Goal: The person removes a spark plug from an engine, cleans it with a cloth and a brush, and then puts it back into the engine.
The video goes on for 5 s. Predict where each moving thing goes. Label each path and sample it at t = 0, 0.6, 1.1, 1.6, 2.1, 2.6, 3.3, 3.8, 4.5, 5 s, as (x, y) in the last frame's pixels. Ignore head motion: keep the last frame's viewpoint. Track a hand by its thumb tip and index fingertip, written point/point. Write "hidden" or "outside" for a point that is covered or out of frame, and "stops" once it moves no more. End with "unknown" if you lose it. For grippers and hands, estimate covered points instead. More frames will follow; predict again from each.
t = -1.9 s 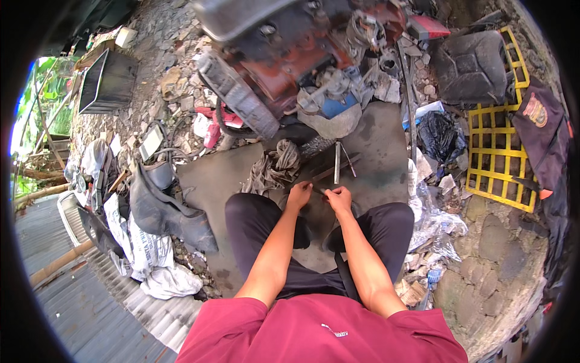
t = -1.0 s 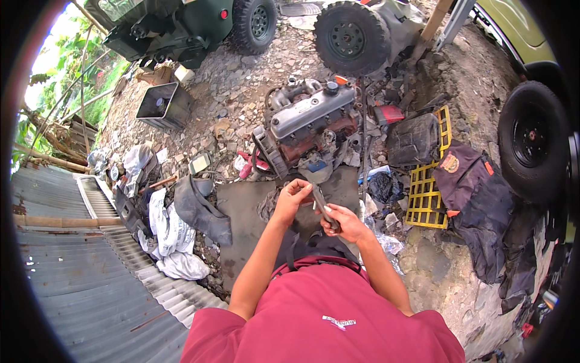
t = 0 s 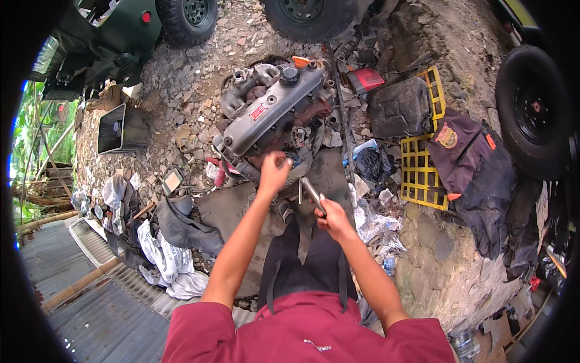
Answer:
tubular metal spark plug socket: (313, 195) (299, 118) (295, 120) hidden hidden hidden hidden (302, 115) (305, 111) (306, 105)
left hand: (290, 161)/(283, 156) (280, 112)/(258, 95) (280, 112)/(259, 96) (279, 112)/(258, 95) (280, 111)/(258, 95) (280, 111)/(258, 95) (278, 113)/(257, 97) (279, 112)/(257, 96) (284, 107)/(260, 90) (280, 104)/(253, 88)
right hand: (322, 196)/(313, 203) (304, 119)/(299, 124) (299, 113)/(296, 119) (293, 115)/(299, 118) (294, 114)/(296, 119) (295, 120)/(297, 119) (294, 120)/(296, 110) (303, 120)/(303, 112) (307, 112)/(313, 108) (307, 108)/(309, 101)

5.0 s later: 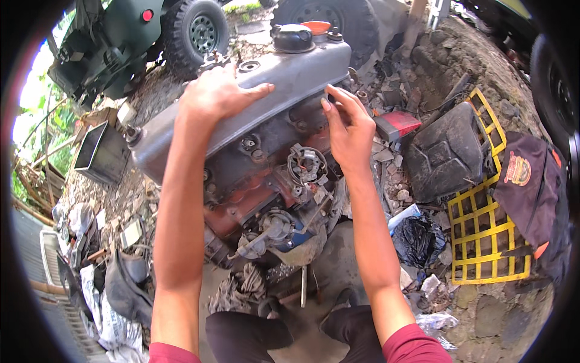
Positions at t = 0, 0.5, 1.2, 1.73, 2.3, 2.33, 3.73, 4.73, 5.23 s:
tubular metal spark plug socket: (324, 98) (322, 92) (315, 104) (308, 100) (311, 104) (310, 102) (308, 104) (316, 101) (321, 103)
left hand: (271, 91)/(226, 67) (312, 111)/(321, 81) (310, 122)/(312, 104) (314, 114)/(317, 97) (316, 120)/(315, 102) (316, 117)/(314, 98) (311, 116)/(313, 89) (308, 113)/(312, 92) (313, 114)/(311, 94)
right hand: (326, 103)/(331, 89) (330, 94)/(334, 69) (326, 113)/(330, 99) (325, 107)/(334, 99) (320, 111)/(329, 98) (322, 109)/(329, 97) (320, 108)/(327, 91) (324, 105)/(333, 98) (321, 106)/(331, 93)

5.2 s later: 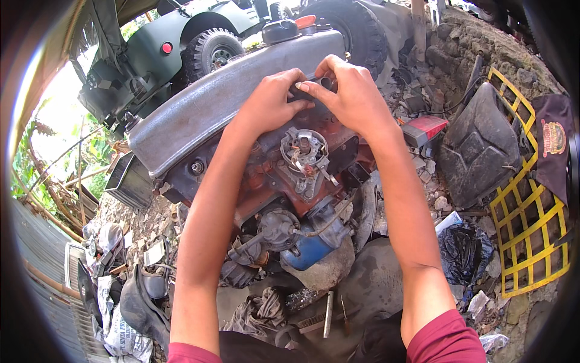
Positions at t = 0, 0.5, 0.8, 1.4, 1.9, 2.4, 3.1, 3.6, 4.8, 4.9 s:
tubular metal spark plug socket: (313, 87) (257, 63) (253, 113) (239, 120) (241, 121) (246, 122) (249, 124) stops
left hand: (308, 102)/(305, 83) (275, 66)/(267, 57) (264, 115)/(258, 103) (250, 123)/(244, 109) (254, 125)/(248, 111) (259, 127)/(252, 113) (262, 130)/(255, 114) (262, 132)/(256, 116) stops
right hand: (310, 86)/(320, 74) (307, 79)/(320, 80) (292, 103)/(305, 102) (297, 100)/(306, 97) (295, 104)/(302, 95) (291, 101)/(302, 100) (297, 99)/(305, 100) (303, 102)/(299, 96) (295, 105)/(301, 98) (297, 106)/(304, 99)

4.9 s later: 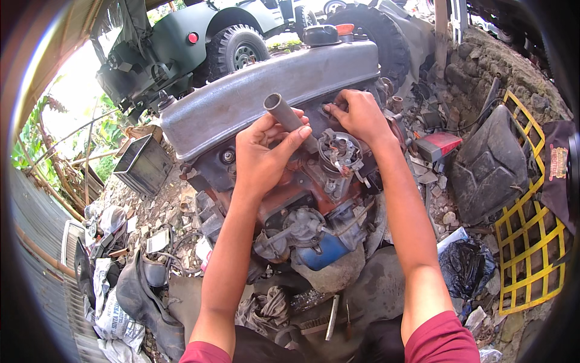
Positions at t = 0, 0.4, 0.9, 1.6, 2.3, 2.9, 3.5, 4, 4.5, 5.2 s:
tubular metal spark plug socket: (291, 122) (294, 121) (294, 120) (296, 121) (296, 120) (296, 119) (294, 120) (295, 118) (296, 99) (316, 73)
right hand: (332, 109)/(338, 103) (333, 109)/(337, 102) (332, 107)/(339, 102) (330, 104)/(338, 101) (331, 107)/(338, 101) (332, 105)/(338, 100) (332, 107)/(334, 101) (331, 102)/(339, 101) (337, 107)/(336, 100) (343, 104)/(337, 93)

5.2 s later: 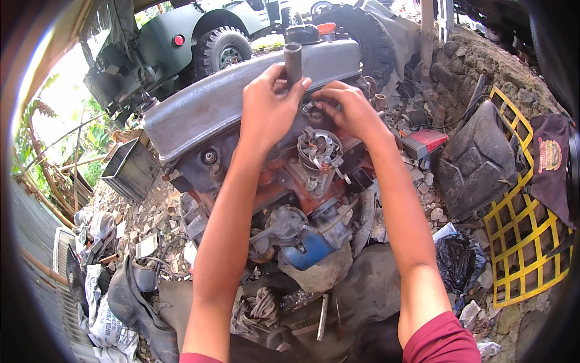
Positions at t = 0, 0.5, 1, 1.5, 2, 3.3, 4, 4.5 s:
tubular metal spark plug socket: (294, 73) (282, 83) (291, 92) (304, 102) (303, 101) (339, 77) (325, 95) (318, 100)
left hand: (305, 81)/(296, 70) (297, 85)/(289, 76) (305, 93)/(300, 91) (309, 114)/(306, 108) (308, 110)/(307, 106) (330, 89)/(323, 64) (264, 91)/(271, 91) (276, 113)/(280, 110)
right hand: (322, 103)/(316, 93) (318, 105)/(320, 99) (319, 105)/(320, 99) (319, 105)/(315, 96) (318, 104)/(317, 95) (338, 71)/(346, 62) (330, 86)/(341, 77) (329, 100)/(320, 87)

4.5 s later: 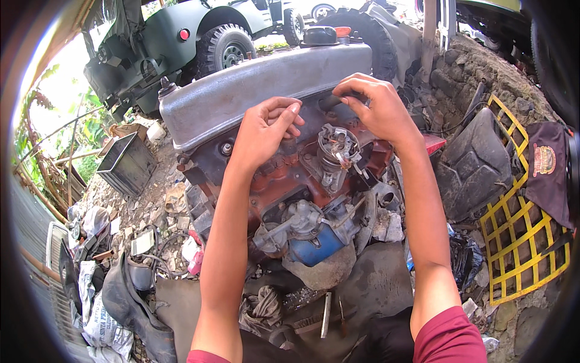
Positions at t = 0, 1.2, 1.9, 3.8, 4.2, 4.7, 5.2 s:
tubular metal spark plug socket: (337, 99) (344, 94) (338, 94) (339, 92) (339, 94) (340, 92) (345, 86)
left hand: (297, 108)/(299, 106) (333, 104)/(335, 86) (338, 102)/(337, 81) (339, 104)/(336, 83) (343, 109)/(338, 86) (345, 106)/(341, 86) (342, 99)/(335, 78)
right hand: (347, 99)/(339, 87) (353, 80)/(359, 85) (350, 92)/(356, 87) (358, 88)/(361, 85) (359, 86)/(361, 83) (355, 85)/(357, 83) (356, 86)/(355, 81)

